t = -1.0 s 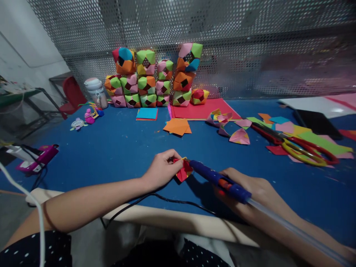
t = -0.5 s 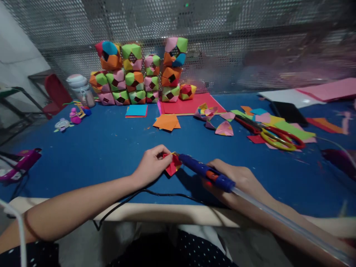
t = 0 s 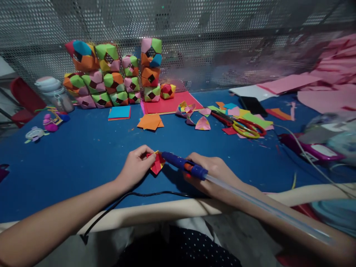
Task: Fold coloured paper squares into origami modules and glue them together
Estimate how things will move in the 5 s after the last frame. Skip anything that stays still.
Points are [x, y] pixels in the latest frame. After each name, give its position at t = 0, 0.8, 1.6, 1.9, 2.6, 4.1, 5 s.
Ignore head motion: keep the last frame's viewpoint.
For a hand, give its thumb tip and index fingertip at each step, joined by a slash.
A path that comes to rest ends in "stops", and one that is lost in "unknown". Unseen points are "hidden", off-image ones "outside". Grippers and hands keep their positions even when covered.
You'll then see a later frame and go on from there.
blue hot glue gun: [186, 165] [186, 165] [193, 129] [188, 131] stops
right hand: [186, 172]/[188, 171] [186, 173]/[187, 169] [186, 135]/[188, 144] [194, 142]/[206, 151] [164, 157]/[163, 158] [165, 157]/[163, 160] [164, 157]/[163, 161]

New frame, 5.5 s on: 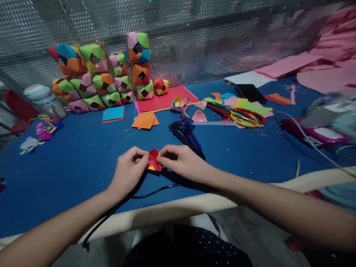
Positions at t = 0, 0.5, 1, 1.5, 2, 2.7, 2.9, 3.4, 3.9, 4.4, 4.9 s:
red and yellow origami module: [154, 161] [156, 162] [156, 158] [150, 156] [160, 173] [159, 169] [155, 163] [154, 156] [152, 160] [160, 164] [157, 166]
left hand: [150, 155]/[150, 159] [154, 160]/[150, 164] [156, 157]/[152, 158] [147, 153]/[142, 154] [154, 166]/[150, 162] [151, 162]/[151, 166] [146, 160]/[146, 162] [150, 156]/[148, 155] [149, 159]/[146, 158] [155, 164]/[154, 157] [152, 156]/[157, 157]
right hand: [158, 158]/[160, 163] [162, 158]/[162, 164] [162, 152]/[160, 156] [159, 155]/[153, 156] [157, 162]/[156, 165] [158, 158]/[159, 162] [159, 149]/[151, 153] [161, 153]/[162, 157] [157, 156]/[158, 159] [160, 152]/[160, 158] [158, 154]/[158, 160]

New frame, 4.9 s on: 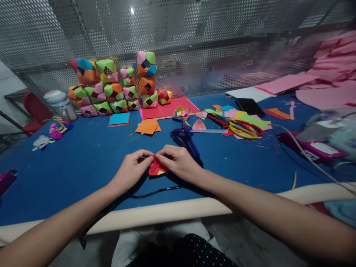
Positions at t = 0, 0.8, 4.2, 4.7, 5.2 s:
red and yellow origami module: [157, 167] [156, 171] [213, 121] [207, 132] [207, 132]
left hand: [153, 158]/[157, 159] [151, 163]/[152, 165] unknown
right hand: [159, 156]/[158, 162] [159, 160]/[159, 166] [221, 119]/[216, 121] [213, 120]/[207, 124] [206, 105]/[202, 109]

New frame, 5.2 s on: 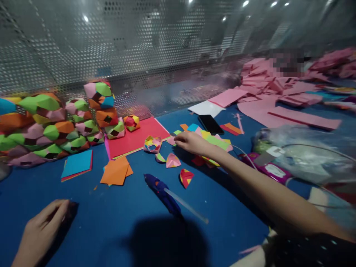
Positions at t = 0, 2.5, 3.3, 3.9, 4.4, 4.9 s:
pink and green origami module: [160, 158] [160, 158] [160, 158] [160, 158] [154, 170] [154, 170]
right hand: [178, 141]/[174, 143] [57, 263]/[73, 244] [166, 157]/[164, 158] [162, 162]/[159, 160] [159, 160]/[156, 159] [177, 141]/[168, 140]

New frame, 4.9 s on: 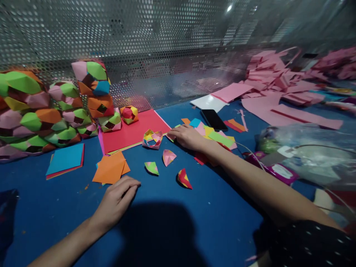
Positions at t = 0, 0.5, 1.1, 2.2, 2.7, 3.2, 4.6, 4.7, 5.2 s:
red and yellow origami module: [184, 179] [184, 179] [184, 179] [183, 175] [188, 183] [189, 183] [172, 162] [170, 163] [169, 172]
pink and green origami module: [151, 168] [151, 168] [151, 168] [147, 161] [149, 160] [149, 160] [144, 164] [146, 164] [144, 178]
pink and green origami module: [171, 136] [176, 156] [170, 178] [172, 177] [173, 187] stops
pink and yellow origami module: [169, 157] [169, 157] [168, 157] [161, 156] stops
left hand: [135, 187]/[142, 187] [135, 188]/[142, 186] [145, 177]/[144, 166] [143, 163]/[145, 156] [156, 180]/[163, 175] [165, 189]/[170, 180] [141, 162]/[142, 157] [142, 164]/[143, 161] [139, 181]/[143, 178]
right hand: [178, 137]/[168, 135] [182, 152]/[172, 157] [172, 155]/[167, 152] [177, 182]/[172, 174] [181, 173]/[174, 171] [189, 176]/[185, 180] [177, 157]/[171, 158] [176, 158]/[170, 157] [186, 172]/[177, 172]

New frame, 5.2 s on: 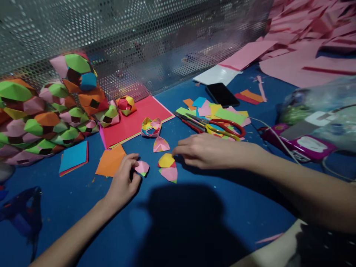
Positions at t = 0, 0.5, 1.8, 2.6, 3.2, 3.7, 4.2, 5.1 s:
red and yellow origami module: [166, 160] [166, 162] [156, 162] [154, 164] [152, 164] [152, 161] [142, 156] [149, 160]
pink and green origami module: [142, 168] [144, 172] [144, 173] [144, 176] [142, 174] [143, 171] [136, 165] [150, 173]
pink and green origami module: [169, 174] [169, 174] [169, 174] [169, 174] [169, 174] [169, 174] [168, 193] [177, 169]
left hand: [137, 171]/[140, 169] [145, 181]/[144, 165] [143, 187]/[145, 177] [142, 187]/[144, 172] [141, 178]/[143, 163] [137, 172]/[140, 162] [133, 168]/[133, 158] [153, 180]/[149, 164]
right hand: [183, 158]/[175, 159] [171, 166]/[161, 158] [162, 169]/[152, 160] [162, 164]/[151, 156] [162, 164]/[150, 162] [163, 154]/[153, 150] [178, 191]/[169, 186] [183, 161]/[187, 165]

